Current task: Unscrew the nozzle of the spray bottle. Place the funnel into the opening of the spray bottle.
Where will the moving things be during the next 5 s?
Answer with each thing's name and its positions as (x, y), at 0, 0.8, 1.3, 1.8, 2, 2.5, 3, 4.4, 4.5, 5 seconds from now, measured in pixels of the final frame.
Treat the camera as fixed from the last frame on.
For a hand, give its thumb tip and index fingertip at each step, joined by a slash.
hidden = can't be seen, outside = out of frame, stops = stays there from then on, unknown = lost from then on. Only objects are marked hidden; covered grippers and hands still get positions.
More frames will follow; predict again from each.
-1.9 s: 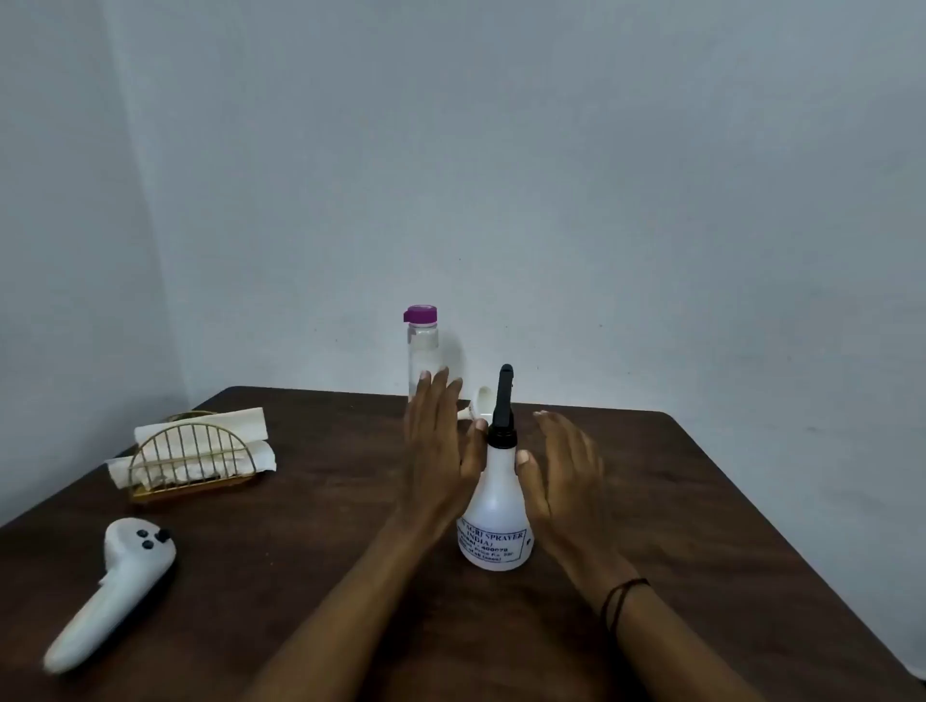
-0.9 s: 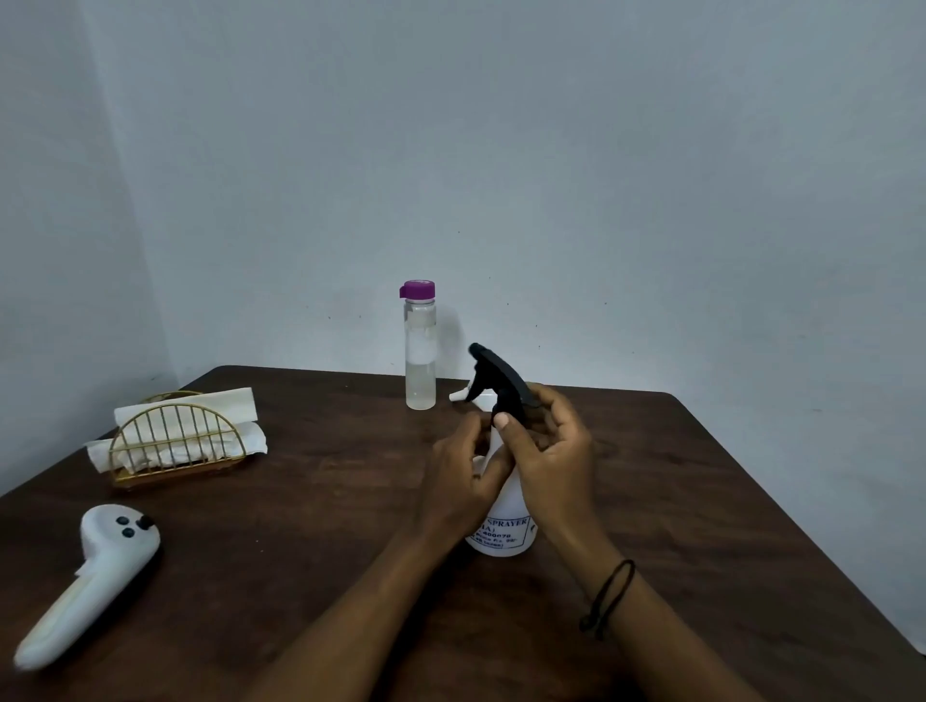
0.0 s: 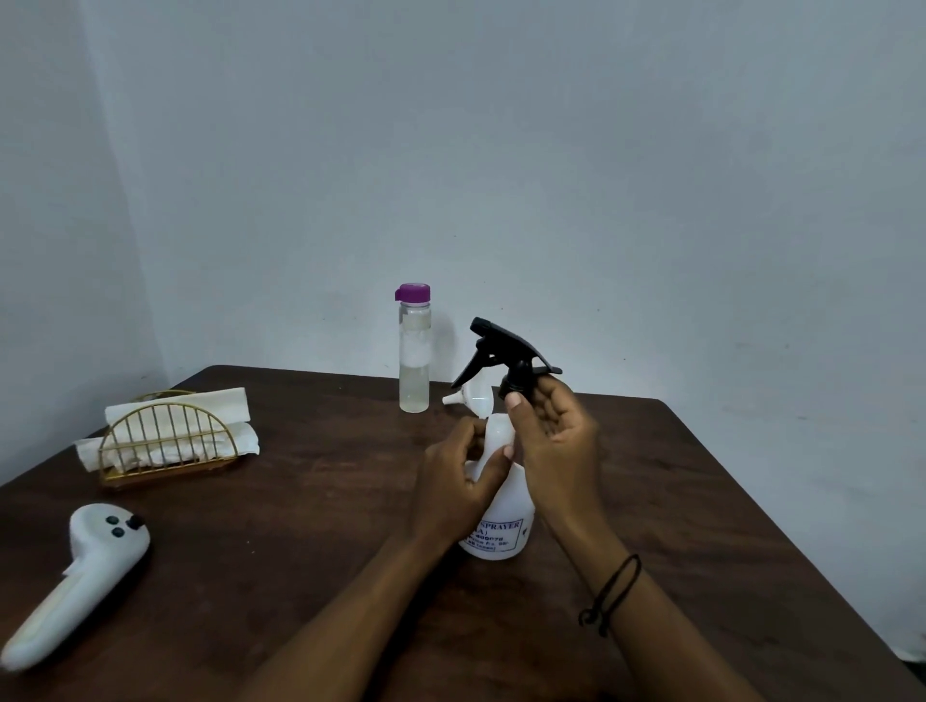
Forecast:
black spray nozzle with tube: (512, 355) (579, 236) (659, 218) (612, 411) (608, 428) (599, 445) hidden (603, 450) stops
left hand: (509, 439)/(498, 436) (511, 445)/(503, 425) (512, 442)/(502, 425) (513, 447)/(504, 427) (514, 446)/(505, 429) (514, 448)/(504, 433) (509, 445)/(503, 430) (408, 328)/(390, 316) (413, 333)/(382, 319) (422, 343)/(386, 328)
right hand: (510, 395)/(513, 375) (573, 285)/(580, 263) (653, 261)/(649, 257) (617, 417)/(617, 428) (618, 432)/(618, 443) (612, 438)/(638, 454) (537, 387)/(537, 406) (451, 317)/(459, 316) (446, 310)/(455, 303) (410, 303)/(414, 282)

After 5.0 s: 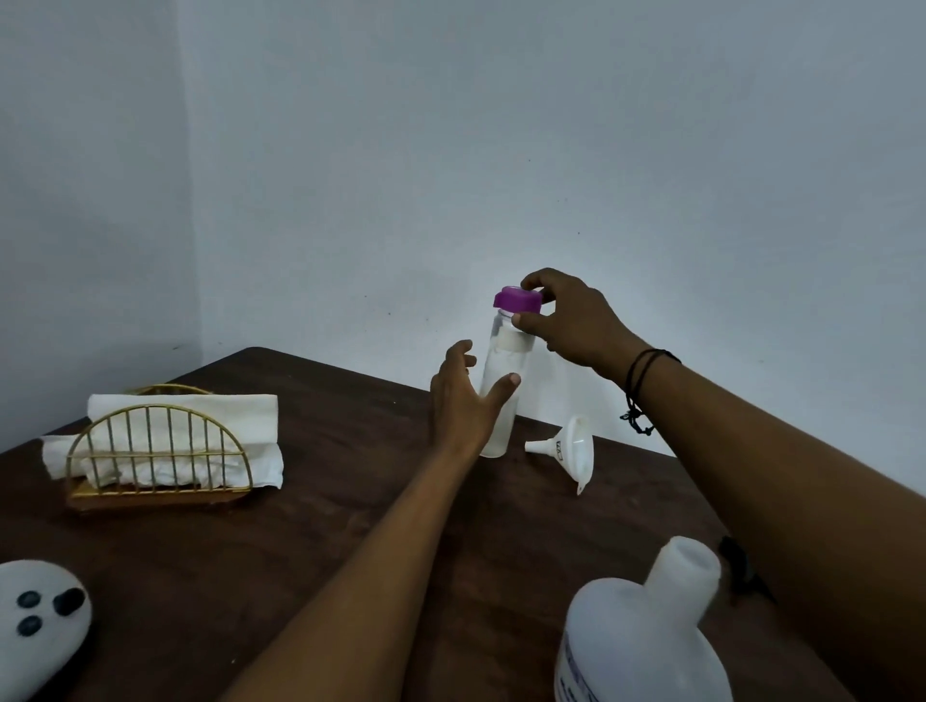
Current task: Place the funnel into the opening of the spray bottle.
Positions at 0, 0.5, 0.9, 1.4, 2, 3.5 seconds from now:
white plastic funnel: (570, 452) (570, 452) (570, 452) (573, 458) (671, 414) (762, 484)
left hand: (516, 371)/(468, 342) (520, 377)/(490, 356) (520, 381)/(491, 356) (518, 387)/(492, 364) (524, 386)/(477, 354) (709, 589)/(687, 535)
right hand: (514, 316)/(522, 288) (506, 307)/(529, 295) (512, 306)/(528, 288) (555, 430)/(567, 419) (682, 410)/(675, 378) (824, 535)/(814, 500)

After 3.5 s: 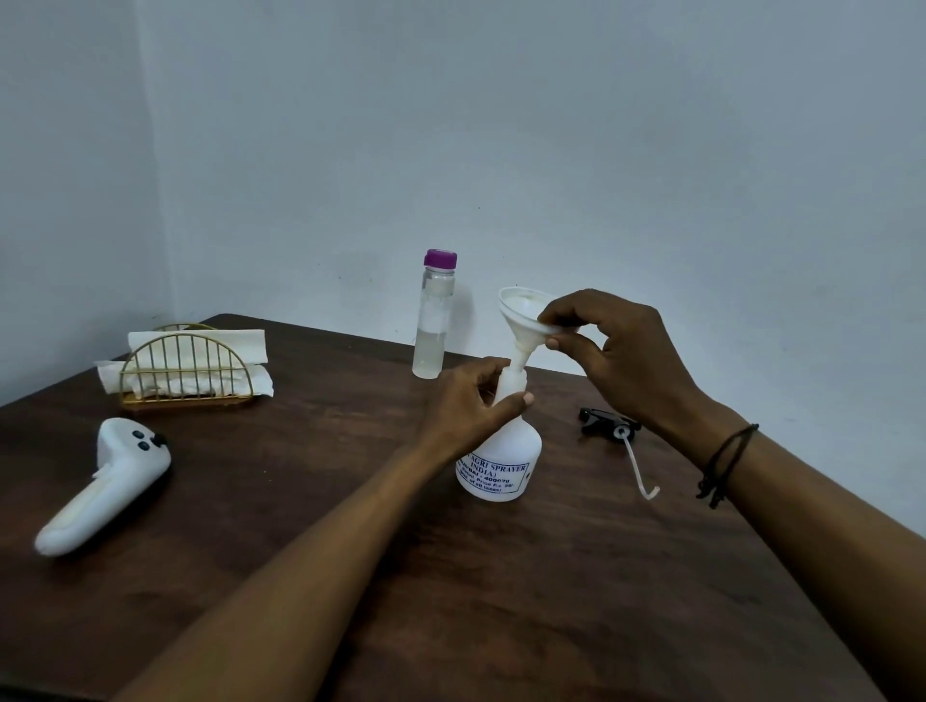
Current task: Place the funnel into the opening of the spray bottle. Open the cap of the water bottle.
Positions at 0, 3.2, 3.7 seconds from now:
clear water bottle: (434, 323) hidden (390, 393)
purple bottle cap: (441, 259) hidden (393, 297)
right hand: (554, 338)/(547, 322) (378, 349)/(419, 277) (365, 306)/(412, 274)

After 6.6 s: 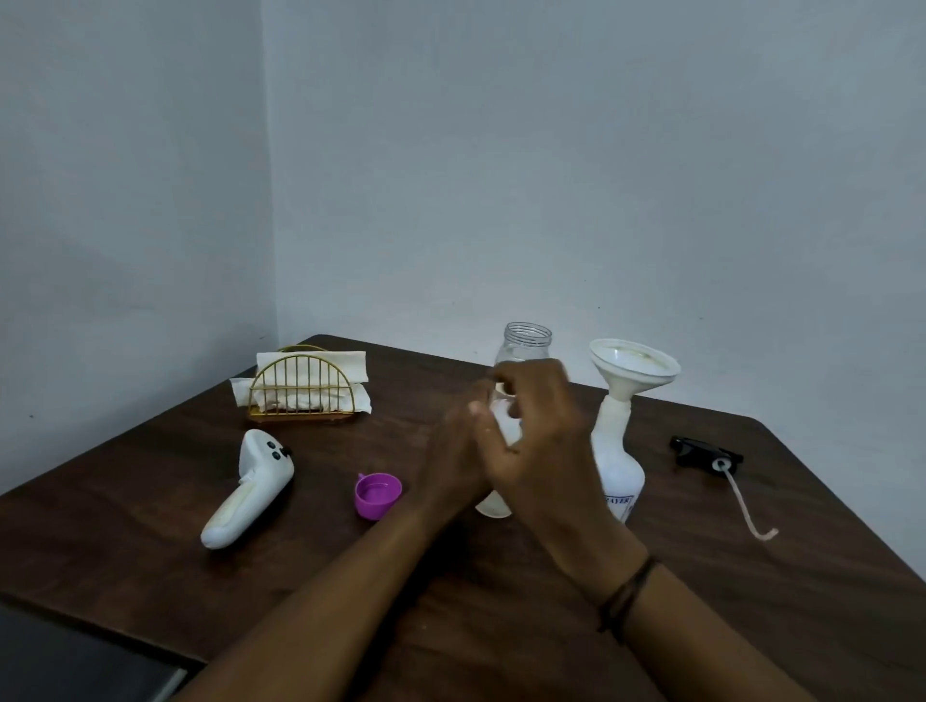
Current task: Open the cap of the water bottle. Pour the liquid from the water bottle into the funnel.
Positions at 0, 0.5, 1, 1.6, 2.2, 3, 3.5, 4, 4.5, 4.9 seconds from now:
clear water bottle: hidden (546, 426) (680, 453) (795, 428) (770, 381) (766, 363) (764, 364) (767, 359) (763, 350) (759, 344)
right hand: (483, 401)/(494, 373) (538, 421)/(581, 373) (649, 431)/(689, 382) (754, 433)/(755, 385) (744, 399)/(716, 342) (752, 389)/(705, 323) (752, 393)/(703, 328) (758, 384)/(706, 324) (764, 361)/(701, 316) (760, 349)/(694, 308)

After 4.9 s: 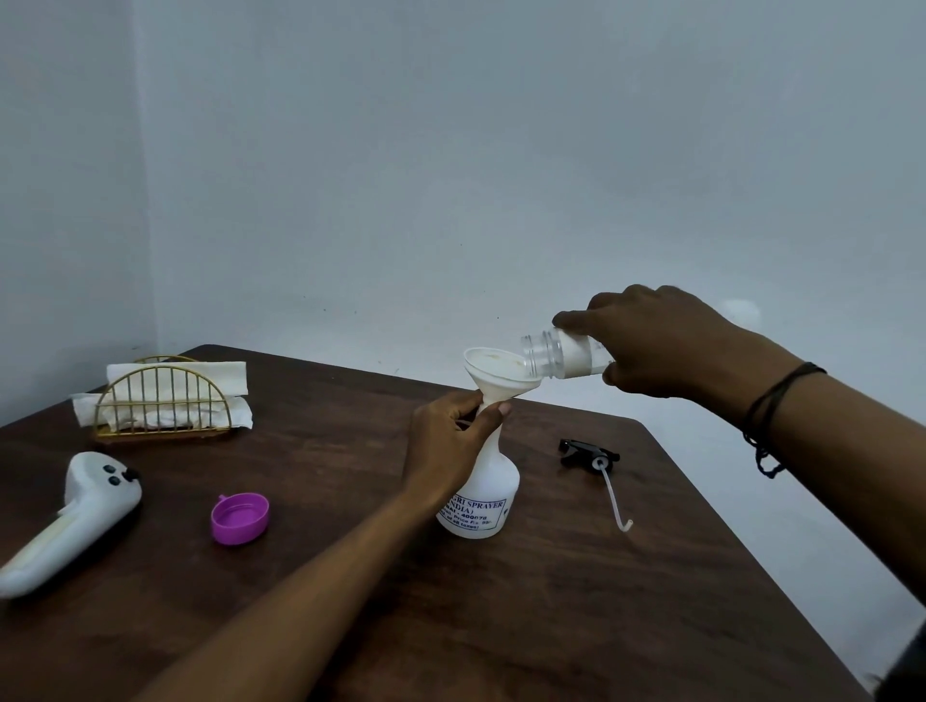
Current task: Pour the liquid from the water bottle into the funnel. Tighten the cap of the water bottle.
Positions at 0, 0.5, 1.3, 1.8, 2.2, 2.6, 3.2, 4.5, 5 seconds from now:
clear water bottle: (605, 350) (627, 306) (622, 289) (634, 330) (597, 395) (536, 465) (404, 486) (398, 468) (396, 470)
purple bottle cap: (240, 518) (240, 518) (240, 518) (240, 518) (240, 518) (240, 518) (232, 535) (406, 359) (401, 367)
left hand: (503, 403)/(483, 434) (502, 402)/(488, 430) (504, 402)/(492, 427) (503, 409)/(500, 409) (500, 413)/(483, 395) (450, 389)/(442, 387) (288, 534)/(276, 475) (418, 366)/(411, 337) (420, 361)/(421, 345)
right hand: (606, 355)/(553, 318) (618, 339)/(548, 309) (623, 319)/(558, 300) (618, 367)/(563, 303) (574, 401)/(579, 333) (498, 442)/(524, 383) (377, 472)/(414, 420) (371, 451)/(417, 397) (372, 455)/(409, 409)

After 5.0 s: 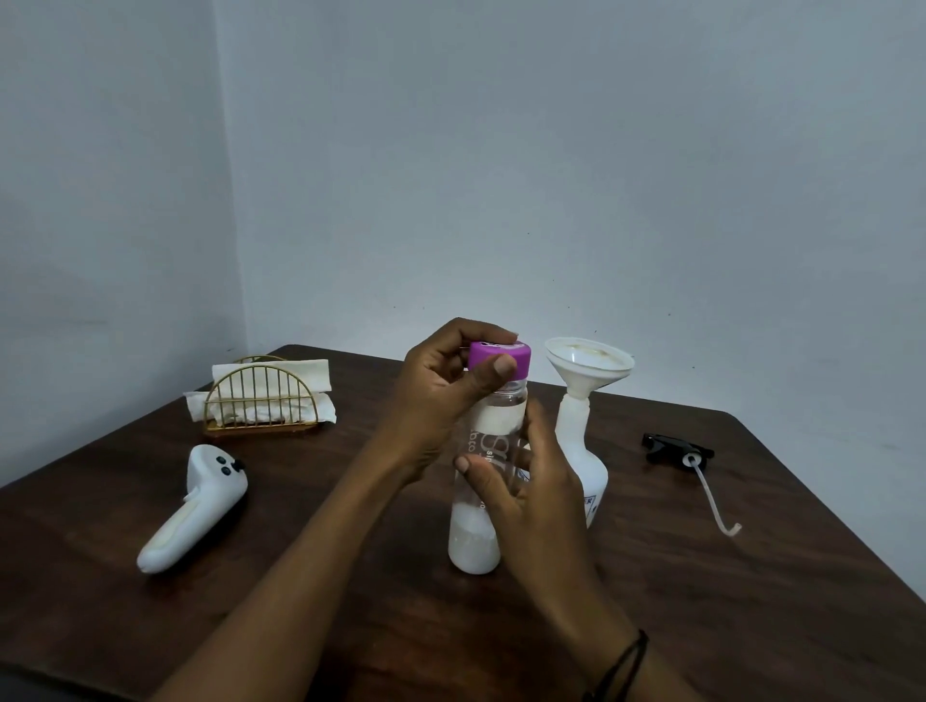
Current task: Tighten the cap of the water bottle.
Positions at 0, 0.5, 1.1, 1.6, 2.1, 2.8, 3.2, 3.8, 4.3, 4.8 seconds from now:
clear water bottle: (486, 466) (492, 468) (495, 468) (500, 470) (504, 468) (491, 376) (521, 352) (524, 346) (529, 345) (545, 340)
purple bottle cap: (499, 360) (504, 364) (499, 363) (506, 365) (504, 362) (452, 292) (518, 291) (531, 292) (533, 292) (542, 291)
left hand: (515, 354)/(510, 337) (477, 336)/(506, 334) (461, 332)/(480, 327) (498, 350)/(487, 350) (468, 341)/(500, 359) (483, 351)/(452, 315) (531, 337)/(502, 302) (541, 337)/(517, 308) (540, 346)/(519, 326) (503, 351)/(497, 346)
right hand: (462, 451)/(496, 403) (466, 451)/(500, 398) (469, 456)/(502, 395) (472, 457)/(504, 409) (471, 462)/(509, 410) (469, 478)/(495, 425) (486, 473)/(493, 438) (671, 406)/(668, 415) (642, 424)/(637, 425) (619, 435)/(616, 434)

